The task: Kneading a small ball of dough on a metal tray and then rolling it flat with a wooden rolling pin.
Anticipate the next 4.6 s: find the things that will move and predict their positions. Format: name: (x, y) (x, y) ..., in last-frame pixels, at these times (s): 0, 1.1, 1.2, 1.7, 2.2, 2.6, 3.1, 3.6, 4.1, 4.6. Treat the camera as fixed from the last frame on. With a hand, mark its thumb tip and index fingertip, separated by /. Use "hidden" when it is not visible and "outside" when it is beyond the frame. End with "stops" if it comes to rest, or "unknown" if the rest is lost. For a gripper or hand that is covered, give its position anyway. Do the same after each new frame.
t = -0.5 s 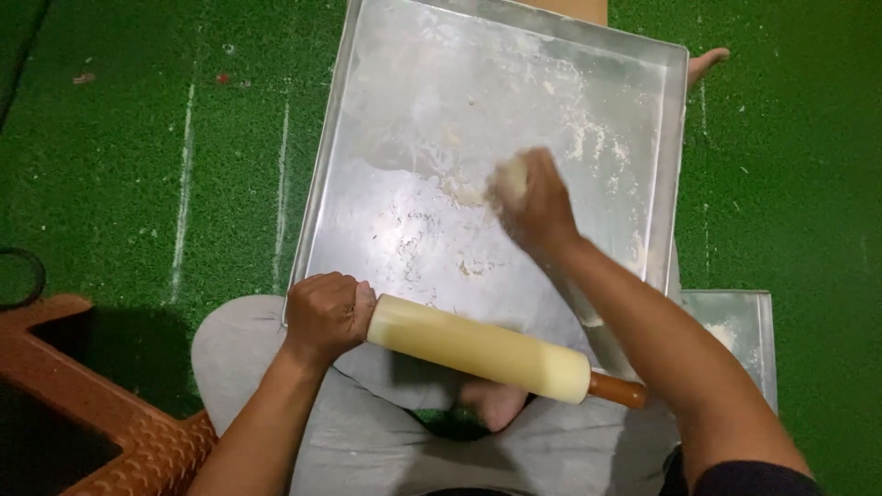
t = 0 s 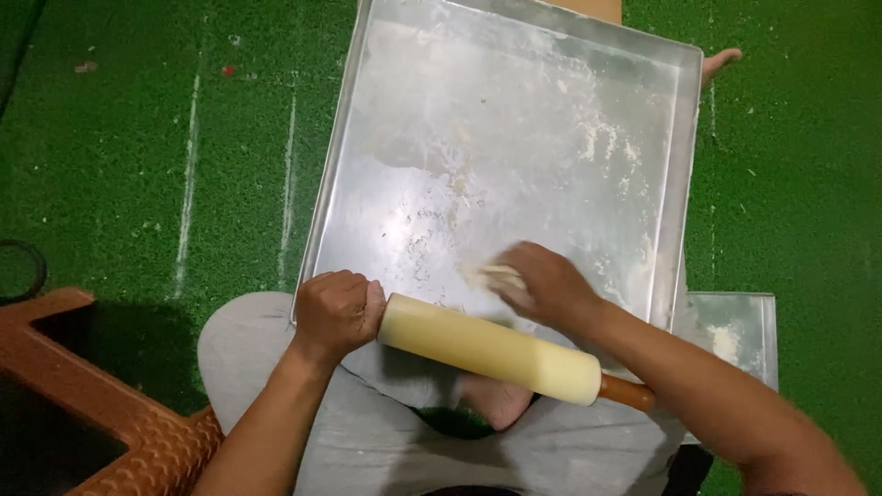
yellow rolling pin with wooden handles: (491, 349) (501, 343) (501, 343) (499, 339) (494, 329) (489, 323) (486, 285) (489, 256) (498, 219) (486, 253)
small piece of dough: (499, 278) (581, 224) (600, 174) (507, 231) (500, 233) (491, 250) (522, 248) stops
left hand: (375, 277)/(366, 306) (388, 279)/(377, 308) (388, 276)/(376, 307) (385, 279)/(373, 309) (384, 282)/(374, 307) (374, 275)/(366, 304) (372, 229)/(361, 268) (401, 192)/(386, 219) (405, 143)/(391, 153) (392, 204)/(372, 248)
right hand: (495, 280)/(501, 260) (561, 225)/(576, 200) (563, 180)/(601, 153) (513, 193)/(500, 186) (474, 221)/(488, 233) (484, 259)/(473, 211) (540, 303)/(563, 278) (542, 259)/(559, 249) (579, 166)/(588, 160) (565, 243)/(567, 252)

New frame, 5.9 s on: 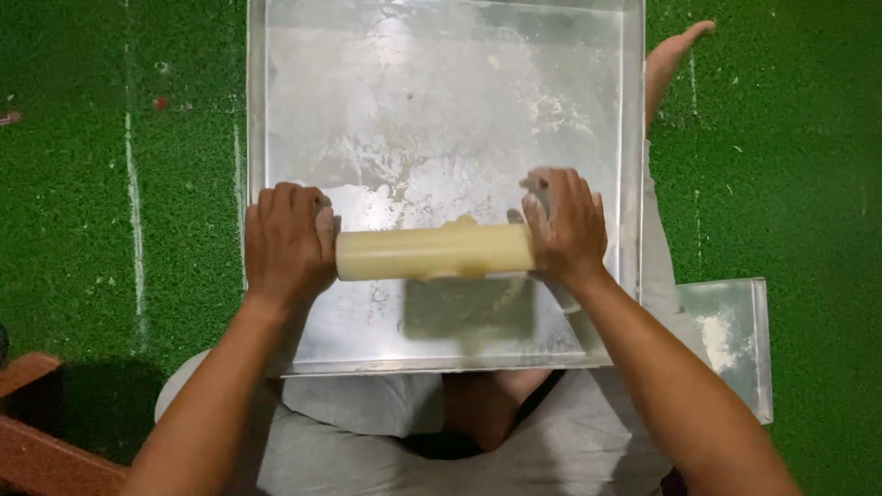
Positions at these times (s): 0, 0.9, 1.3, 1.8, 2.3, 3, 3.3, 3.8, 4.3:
yellow rolling pin with wooden handles: (434, 252) (431, 241) (418, 221) (416, 198) (428, 288) (430, 292) (432, 270) (429, 273) (441, 235)
left hand: (331, 207)/(323, 205) (408, 284)/(399, 258) (460, 336)/(447, 287) (458, 330)/(446, 286) (409, 351)/(389, 356) (382, 249)/(368, 260) (375, 215)/(363, 235) (349, 216)/(345, 244) (369, 193)/(352, 215)
right hand: (527, 199)/(531, 182) (504, 210)/(510, 219) (466, 179)/(481, 187) (450, 234)/(467, 182) (454, 328)/(477, 274) (455, 285)/(477, 208) (460, 233)/(497, 157) (469, 240)/(508, 192) (488, 150)/(520, 99)

